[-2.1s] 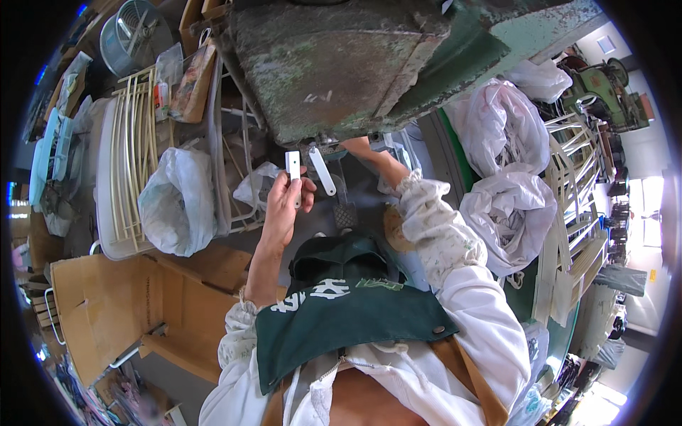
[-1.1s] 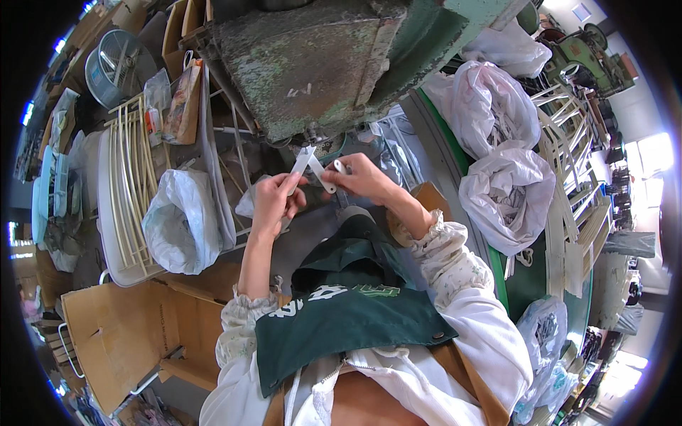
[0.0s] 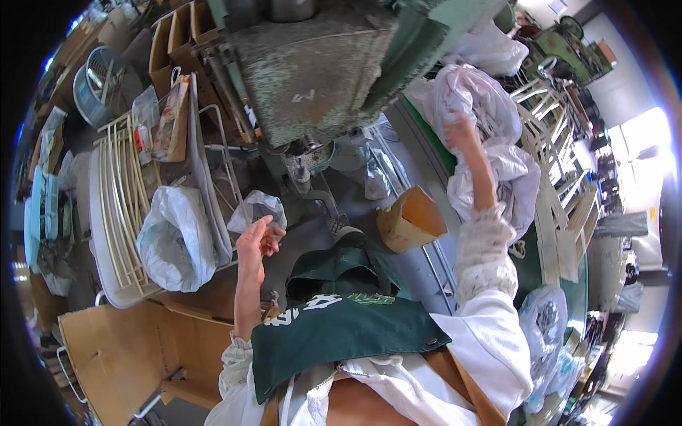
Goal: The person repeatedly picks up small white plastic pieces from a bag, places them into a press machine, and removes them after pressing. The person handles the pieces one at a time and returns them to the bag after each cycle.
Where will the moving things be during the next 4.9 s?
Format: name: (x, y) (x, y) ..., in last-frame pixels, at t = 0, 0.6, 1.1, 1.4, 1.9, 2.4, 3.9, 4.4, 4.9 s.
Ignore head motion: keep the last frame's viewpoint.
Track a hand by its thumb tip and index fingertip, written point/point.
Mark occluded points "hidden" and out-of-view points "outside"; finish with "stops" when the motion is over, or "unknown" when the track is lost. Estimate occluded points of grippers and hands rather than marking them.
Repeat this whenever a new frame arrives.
flat white strip with holes: (325, 179) (305, 186) (325, 171) (314, 175) stops
white channel bracket: hidden hidden hidden hidden (184, 248) (205, 236) (312, 207) (330, 227) (287, 180)
white channel bracket: hidden hidden hidden hidden (163, 239) (171, 227) (260, 194) (288, 215) (263, 180)
white channel bracket: hidden hidden hidden hidden hidden hidden (270, 210) (287, 232) (263, 203)
left hand: (260, 221)/(272, 217) (186, 251)/(177, 248) (191, 254)/(187, 252) (201, 244)/(196, 244) (171, 245)/(174, 243) (183, 229)/(187, 229) (286, 205)/(289, 200) (296, 225)/(308, 238) (283, 194)/(286, 190)
right hand: (441, 122)/(439, 112) (306, 167)/(310, 179) (354, 157)/(352, 163) (336, 142)/(334, 146) (326, 142)/(323, 141) (325, 151)/(323, 143) (327, 215)/(325, 206) (346, 209)/(326, 202) (317, 183)/(319, 184)

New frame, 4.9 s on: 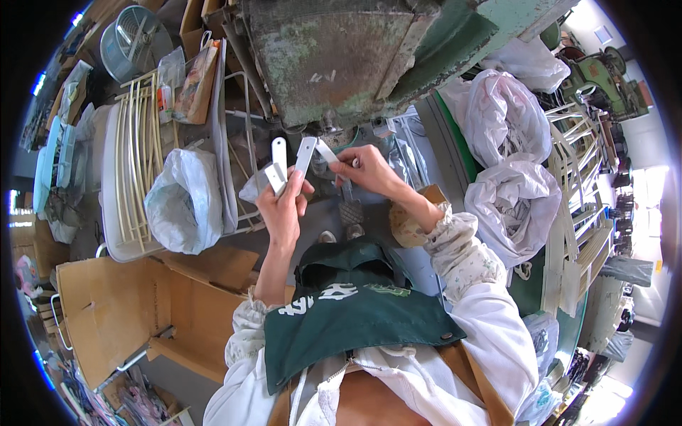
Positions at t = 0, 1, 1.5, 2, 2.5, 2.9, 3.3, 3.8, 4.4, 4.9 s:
white channel bracket: (279, 155) (281, 142) (293, 170) (293, 163) (297, 172) (301, 174) (301, 185) (300, 163) (313, 152) (313, 157)
white channel bracket: (275, 179) (277, 162) (268, 190) (279, 193) (273, 196) (269, 192) (274, 191) (281, 182) (285, 166) (279, 177)
left hand: (297, 173)/(301, 169) (303, 159)/(304, 162) (287, 182)/(296, 180) (287, 175)/(294, 176) (287, 182)/(293, 179) (291, 182)/(291, 178) (308, 182)/(283, 164) (305, 166)/(313, 166) (312, 157)/(318, 162) (307, 166)/(313, 171)
right hand: (334, 167)/(336, 168) (336, 159)/(339, 170) (501, 131)/(504, 128) (325, 153)/(321, 152) (334, 139)/(329, 127) (344, 131)/(340, 125) (321, 146)/(320, 141) (336, 170)/(340, 165) (336, 166)/(335, 180) (335, 168)/(337, 182)

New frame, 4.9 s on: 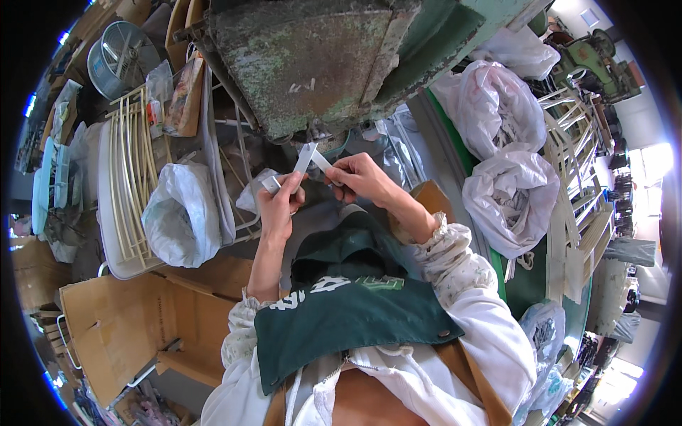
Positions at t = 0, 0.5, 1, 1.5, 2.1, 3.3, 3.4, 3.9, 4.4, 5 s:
white channel bracket: (271, 184) (266, 181) (297, 212) (377, 199) (363, 195) (348, 205) (345, 210) (335, 220) (309, 202) (314, 190)
flat white strip with holes: hidden hidden hidden hidden hidden (344, 118) (359, 119) (342, 156) (321, 166) (326, 160)
left hand: (299, 171)/(305, 176) (292, 168)/(296, 174) (319, 208)/(326, 211) (391, 204)/(392, 208) (365, 194)/(367, 187) (350, 204)/(347, 200) (349, 211)/(343, 208) (343, 214)/(341, 220) (317, 202)/(320, 201) (309, 188)/(325, 174)
right hand: (327, 171)/(330, 185) (324, 168)/(326, 183) (442, 154)/(430, 156) (488, 140)/(488, 131) (335, 137)/(336, 135) (336, 120)/(337, 123) (353, 121)/(354, 122) (325, 161)/(320, 164) (312, 162)/(318, 171) (330, 127)/(319, 121)

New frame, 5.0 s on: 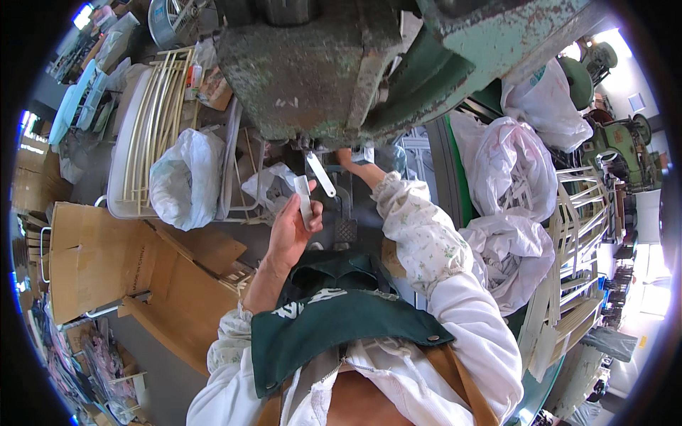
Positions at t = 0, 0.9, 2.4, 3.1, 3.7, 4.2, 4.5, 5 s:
white channel bracket: (304, 200) (293, 180) (296, 166) hidden hidden hidden hidden hidden
left hand: (298, 197)/(318, 188) (291, 187)/(295, 176) (291, 169)/(296, 173) (310, 186)/(304, 174) (467, 220)/(483, 211) (496, 257)/(505, 254) (471, 230)/(474, 223) (463, 241)/(475, 239)
right hand: (343, 146)/(334, 137) (329, 156)/(329, 154) (318, 184)/(318, 198) (327, 160)/(317, 161) (556, 226)/(557, 222) (494, 272)/(495, 263) (480, 259)/(483, 243) (483, 261)/(485, 245)

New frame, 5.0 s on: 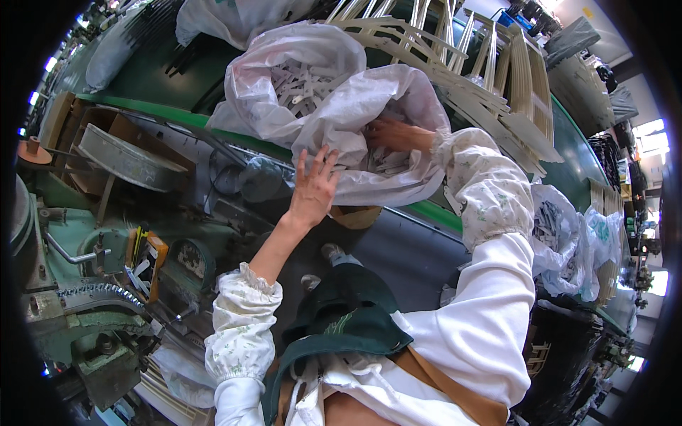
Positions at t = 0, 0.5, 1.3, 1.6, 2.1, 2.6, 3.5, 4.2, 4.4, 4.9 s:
bunch of flat white strips: hidden hidden hidden (401, 151) (430, 49) (441, 44) (391, 146) (308, 229) (272, 279) (216, 329)
cream metal rack frame: hidden hidden (420, 12) (420, 12) (419, 6) outside outside hidden hidden hidden
left hand: (330, 190)/(335, 176) (319, 211)/(319, 197) (400, 139)/(399, 126) (383, 55)/(381, 44) (349, 23)/(350, 20) (349, 11)/(361, 4) (358, 135)/(375, 136) (293, 231)/(290, 216) (252, 281)/(250, 276) (206, 333)/(209, 327)
right hand: (385, 155)/(369, 146) (387, 148)/(381, 138) (376, 156)/(374, 154) (390, 146)/(385, 154) (438, 49)/(435, 33) (456, 36)/(438, 17) (413, 126)/(398, 130) (297, 239)/(296, 248) (260, 285)/(258, 290) (205, 333)/(218, 335)

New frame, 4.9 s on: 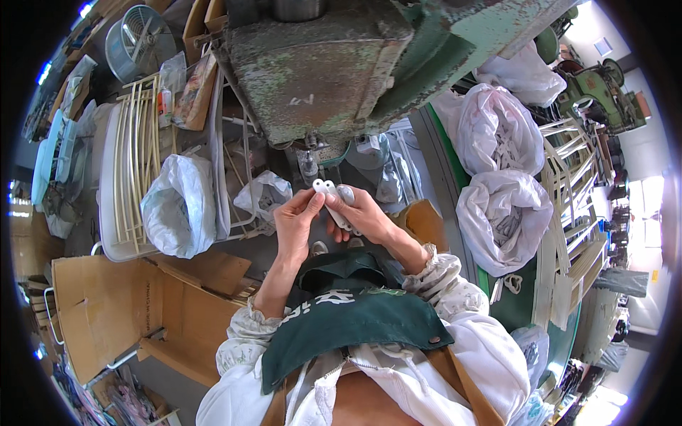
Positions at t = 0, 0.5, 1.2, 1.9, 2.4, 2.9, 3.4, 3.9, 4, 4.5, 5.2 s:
bunch of flat white strips: (342, 202) (365, 164) hidden hidden hidden hidden hidden (337, 171) (339, 176) (331, 175) (341, 172)
flat white strip with holes: (323, 192) (315, 174) (303, 179) (303, 179) (303, 179) (303, 179) (303, 179) (303, 179) (303, 179) (312, 171) (317, 171)
white channel bracket: hidden hidden hidden hidden hidden hidden (253, 213) (309, 225) (313, 216) (298, 169) (295, 169)
bunch of white channel brackets: hidden hidden hidden hidden hidden (157, 202) (232, 200) (282, 210) (289, 209) (269, 176) (266, 178)
left hand: (320, 195)/(325, 194) (311, 166)/(319, 173) (175, 224)/(174, 230) (195, 216)/(186, 224) (191, 216)/(184, 217) (161, 195)/(159, 201) (244, 199)/(252, 190) (307, 205)/(316, 201) (313, 210)/(320, 211) (293, 172)/(299, 178) (292, 176)/(297, 182)
right hand: (332, 194)/(330, 208) (350, 163)/(349, 162) (348, 147)/(349, 146) (351, 148)/(351, 143) (352, 153)/(353, 146) (351, 155)/(351, 148) (321, 158)/(327, 164) (320, 183)/(322, 178) (322, 190)/(322, 189) (313, 179)/(315, 188) (321, 178)/(329, 190)

